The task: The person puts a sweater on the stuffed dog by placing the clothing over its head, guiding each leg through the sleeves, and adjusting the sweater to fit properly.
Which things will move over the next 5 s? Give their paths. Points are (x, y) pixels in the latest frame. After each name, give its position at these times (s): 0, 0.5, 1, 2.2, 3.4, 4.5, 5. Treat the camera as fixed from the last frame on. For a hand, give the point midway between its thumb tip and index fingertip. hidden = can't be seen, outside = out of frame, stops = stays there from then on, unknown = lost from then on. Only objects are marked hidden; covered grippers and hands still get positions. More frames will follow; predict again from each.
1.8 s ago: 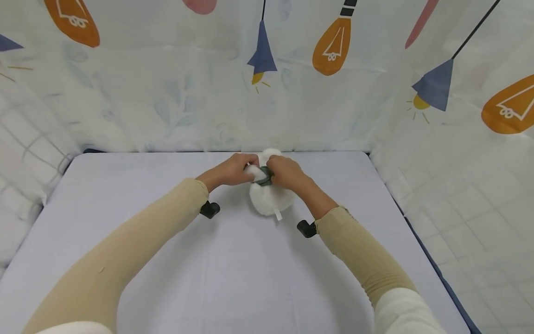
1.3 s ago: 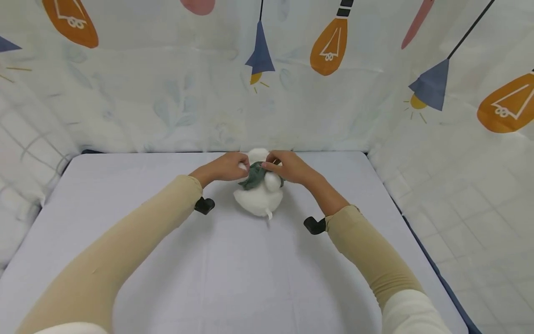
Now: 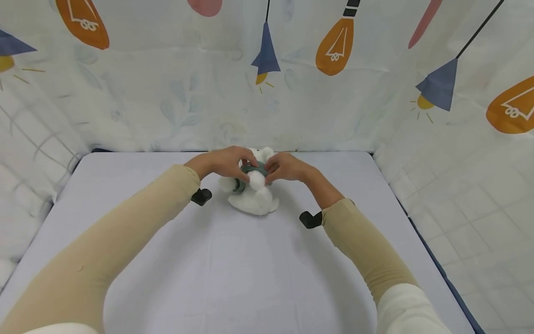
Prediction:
left hand: (244, 175) (254, 175) (254, 175) (248, 179) (227, 188) (244, 188) (240, 177)

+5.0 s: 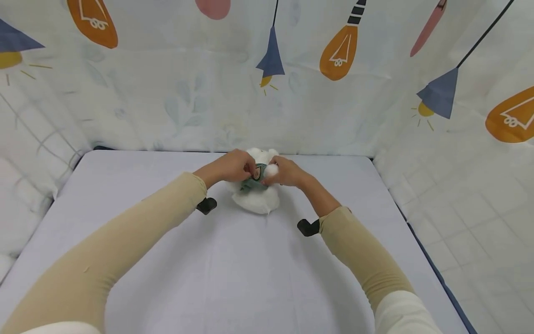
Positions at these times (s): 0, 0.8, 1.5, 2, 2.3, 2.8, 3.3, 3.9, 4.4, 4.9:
white stuffed dog: (257, 186) (256, 183) (256, 185) (257, 181) (267, 172) (269, 165) (253, 165) stops
small green sweater: (255, 180) (249, 181) (244, 189) (258, 174) (263, 167) (265, 169) (252, 169) (254, 171) stops
left hand: (242, 178) (240, 173) (248, 173) (239, 167) (239, 162) (243, 173) (233, 173) (234, 182) (230, 192) (237, 182)
right hand: (258, 176) (261, 166) (251, 173) (257, 171) (261, 165) (260, 163) (253, 175) (252, 178) (254, 193) (252, 179)

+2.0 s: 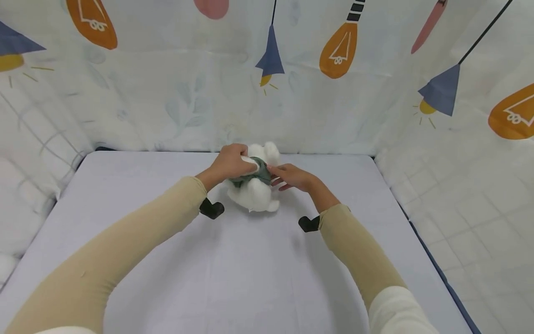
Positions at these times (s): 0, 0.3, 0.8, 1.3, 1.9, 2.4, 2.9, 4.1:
white stuffed dog: (257, 180) (267, 171) (270, 164) (253, 164) (255, 164) (255, 164) (255, 164) (257, 174)
small green sweater: (258, 173) (263, 167) (265, 168) (252, 169) (255, 170) (254, 175) (255, 173) (256, 190)
left hand: (239, 166) (239, 162) (244, 172) (234, 172) (234, 181) (231, 191) (237, 181) (232, 203)
right hand: (257, 171) (261, 165) (261, 162) (254, 174) (252, 177) (255, 193) (253, 178) (261, 202)

